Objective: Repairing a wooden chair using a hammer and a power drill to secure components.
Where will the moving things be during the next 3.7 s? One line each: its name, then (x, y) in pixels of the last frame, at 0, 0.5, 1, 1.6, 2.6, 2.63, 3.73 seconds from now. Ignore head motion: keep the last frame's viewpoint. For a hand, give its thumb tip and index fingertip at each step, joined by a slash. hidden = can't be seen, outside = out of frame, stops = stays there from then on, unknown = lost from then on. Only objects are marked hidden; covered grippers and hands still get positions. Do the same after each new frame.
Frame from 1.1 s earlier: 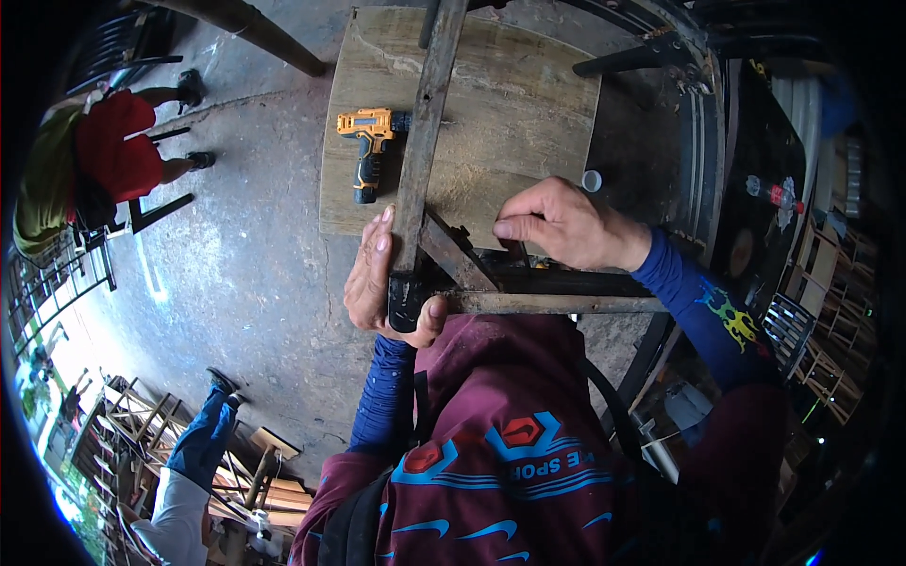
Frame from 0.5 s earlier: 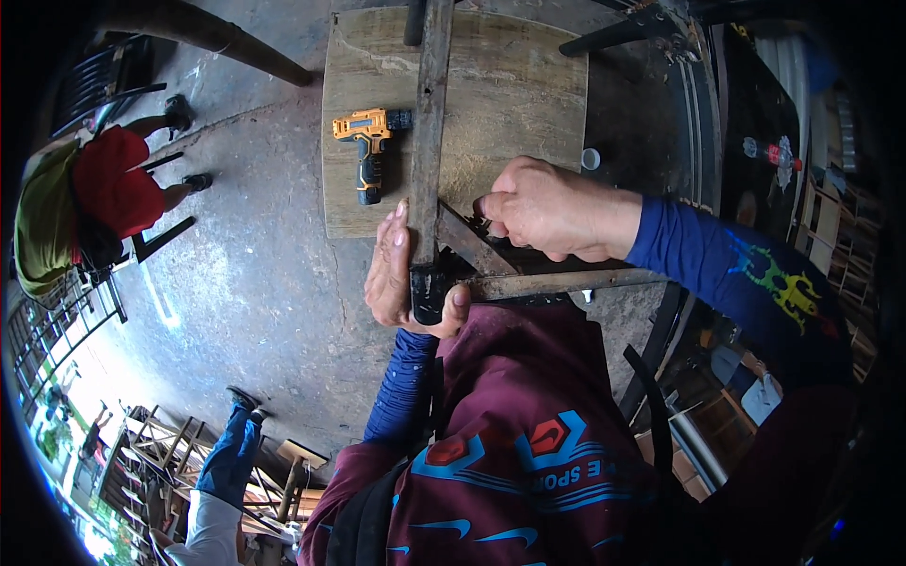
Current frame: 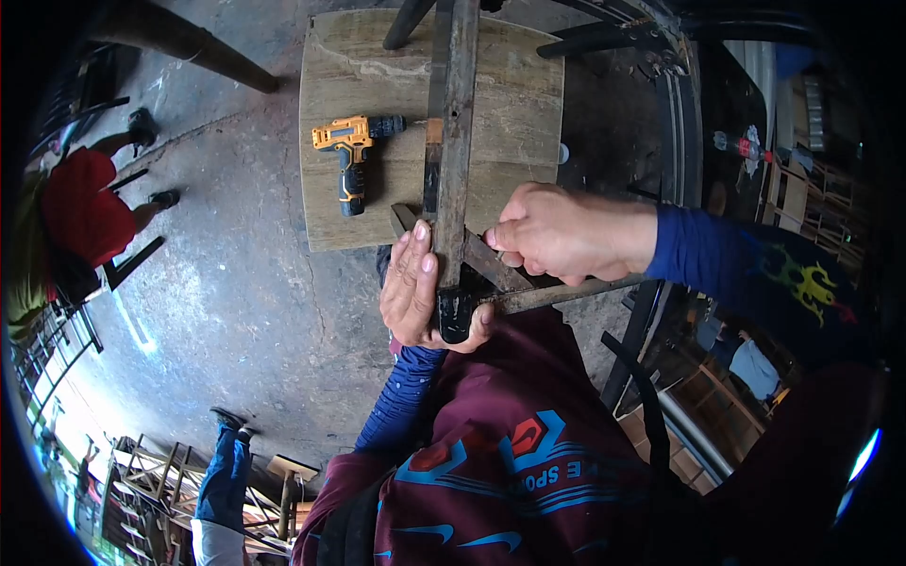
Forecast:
dark wooden chair: (456, 156) (443, 144) (450, 147) (438, 154) (478, 150) (474, 151) (468, 145)
small metal hex key: (484, 238) (505, 238) (547, 263) (495, 246) hidden hidden (383, 153)
left hand: (489, 304)/(426, 239) (494, 305)/(424, 238) (490, 304)/(424, 241) (488, 310)/(415, 259) (497, 330)/(429, 261) (504, 334)/(436, 258) (424, 247)/(430, 213)
right hand: (491, 234)/(522, 255) (512, 216)/(532, 247) (506, 235)/(533, 260) (527, 247)/(506, 227) (466, 146)/(463, 142) (470, 141)/(466, 135) (288, 202)/(317, 186)

